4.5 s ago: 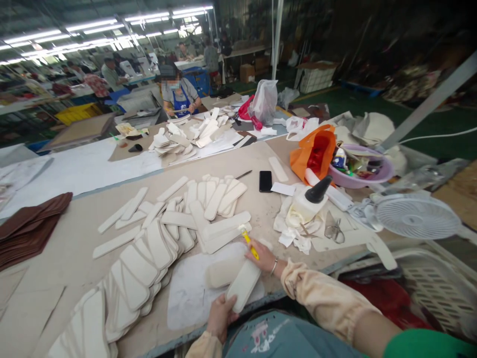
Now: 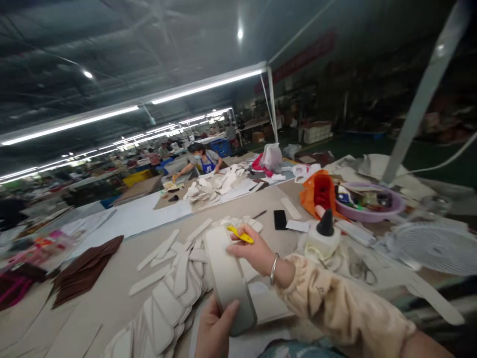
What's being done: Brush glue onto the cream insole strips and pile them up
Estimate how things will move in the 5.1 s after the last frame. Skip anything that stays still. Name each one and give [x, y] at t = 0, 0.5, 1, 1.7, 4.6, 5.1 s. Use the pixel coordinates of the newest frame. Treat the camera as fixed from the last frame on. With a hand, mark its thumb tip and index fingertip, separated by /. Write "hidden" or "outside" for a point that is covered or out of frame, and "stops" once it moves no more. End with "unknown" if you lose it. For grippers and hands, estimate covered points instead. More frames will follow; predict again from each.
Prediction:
yellow glue brush: [241, 235] [266, 225] [267, 221] [267, 219] hidden [277, 288]
layered cream insole strip: [229, 278] [251, 260] [254, 262] [254, 260] hidden hidden
left hand: [236, 301]/[235, 288] [248, 275]/[252, 270] [248, 278]/[243, 284] [252, 275]/[245, 282] unknown
right hand: [229, 250]/[242, 238] [253, 236]/[265, 227] [254, 228]/[265, 224] [254, 226]/[266, 222] unknown

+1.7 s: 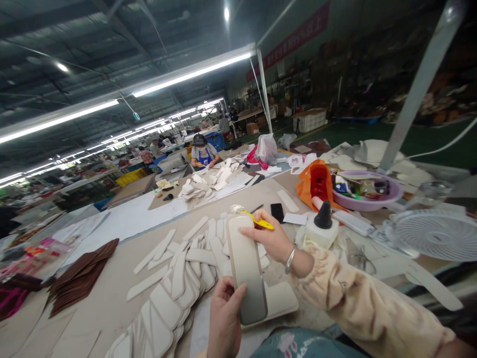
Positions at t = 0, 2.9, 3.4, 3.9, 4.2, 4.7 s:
yellow glue brush: [259, 222] hidden [274, 291] [258, 320] [246, 315] [256, 307]

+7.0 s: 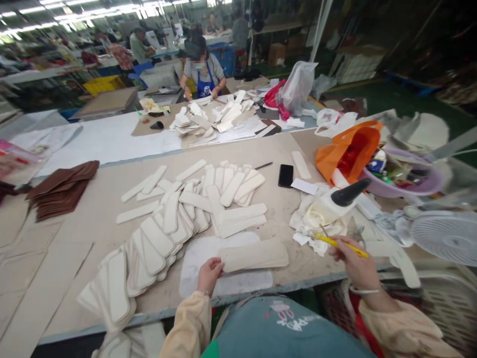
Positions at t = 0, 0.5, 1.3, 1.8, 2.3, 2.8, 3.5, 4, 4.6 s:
yellow glue brush: [339, 245] [246, 262] [285, 259] [251, 267] [258, 263] [272, 254] [281, 262] [302, 259] [301, 253]
right hand: [338, 243]/[331, 239] [250, 262]/[246, 261] [285, 260]/[282, 257] [255, 266]/[251, 266] [262, 263]/[258, 261] [273, 255]/[269, 253] [286, 261]/[280, 260] [304, 261]/[298, 258] [303, 256]/[297, 253]

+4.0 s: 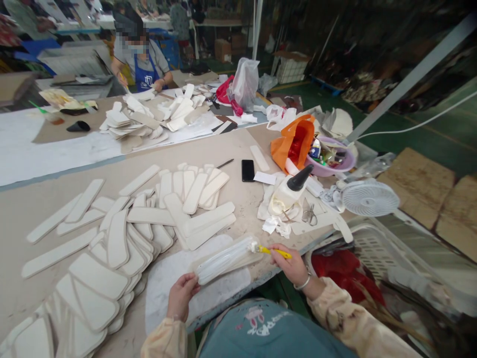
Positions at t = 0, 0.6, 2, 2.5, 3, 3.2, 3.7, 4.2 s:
yellow glue brush: [271, 251] [270, 246] hidden hidden [310, 256] [302, 245] [274, 252] [255, 234]
cream insole strip: [210, 217] [210, 217] [212, 216] [209, 218] [207, 220] [204, 233] [240, 287] [225, 262]
left hand: [199, 277]/[196, 277] [199, 278]/[194, 278] [192, 224]/[196, 227] unknown

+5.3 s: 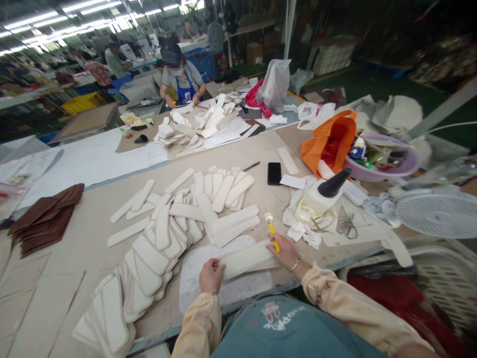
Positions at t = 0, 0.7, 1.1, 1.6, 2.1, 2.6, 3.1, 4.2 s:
yellow glue brush: [273, 235] [266, 243] [265, 247] [281, 237] [288, 231] [296, 232] [296, 232] [270, 241]
beige insole backing strip: [247, 262] [247, 262] [247, 262] [250, 256] [241, 268] [246, 304] [266, 297] [262, 269]
cream insole strip: [247, 259] [243, 260] [242, 259] [250, 257] [247, 256] [252, 257] [254, 261] [254, 267]
left hand: [222, 265]/[219, 263] [222, 264]/[218, 264] [223, 263]/[218, 264] [224, 264]/[220, 263] [210, 264]/[218, 258] [214, 272]/[218, 263] [220, 277]/[220, 274] [236, 277]/[236, 278]
right hand: [270, 246]/[271, 242] [267, 254]/[263, 254] [267, 258]/[264, 257] [276, 247]/[280, 246] [280, 243]/[290, 238] [288, 244]/[299, 236] [289, 245]/[297, 239] [272, 253]/[272, 250]

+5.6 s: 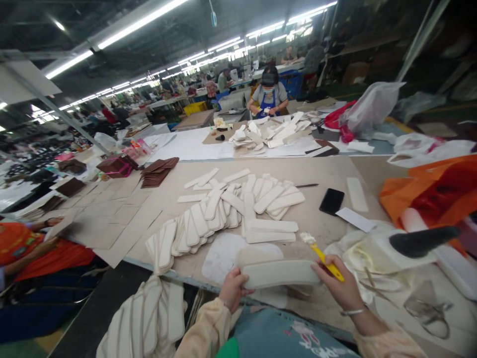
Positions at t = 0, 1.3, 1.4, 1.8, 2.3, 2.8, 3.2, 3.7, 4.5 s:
yellow glue brush: [324, 259] [275, 223] [273, 220] [272, 216] [270, 215] [264, 211] [255, 205] [234, 208] [249, 217]
beige insole backing strip: [281, 273] [238, 245] [234, 242] [233, 235] [231, 236] [230, 237] [225, 238] [213, 245] [162, 242]
cream insole strip: [281, 272] [238, 244] [235, 241] [233, 234] [232, 235] [230, 236] [225, 237] [213, 244] [162, 242]
left hand: [250, 278]/[250, 270] [214, 249]/[218, 244] [211, 247]/[214, 243] [208, 243]/[212, 236] [209, 245]/[213, 239] [208, 243]/[214, 243] [207, 247]/[218, 244] [204, 244]/[213, 245] [163, 232]/[162, 237]
right hand: [316, 268]/[327, 268] [266, 229]/[278, 227] [262, 226]/[275, 223] [262, 222]/[275, 220] [261, 221]/[275, 219] [254, 217]/[267, 213] [246, 214]/[259, 209] [226, 216]/[237, 210] [244, 221]/[250, 221]

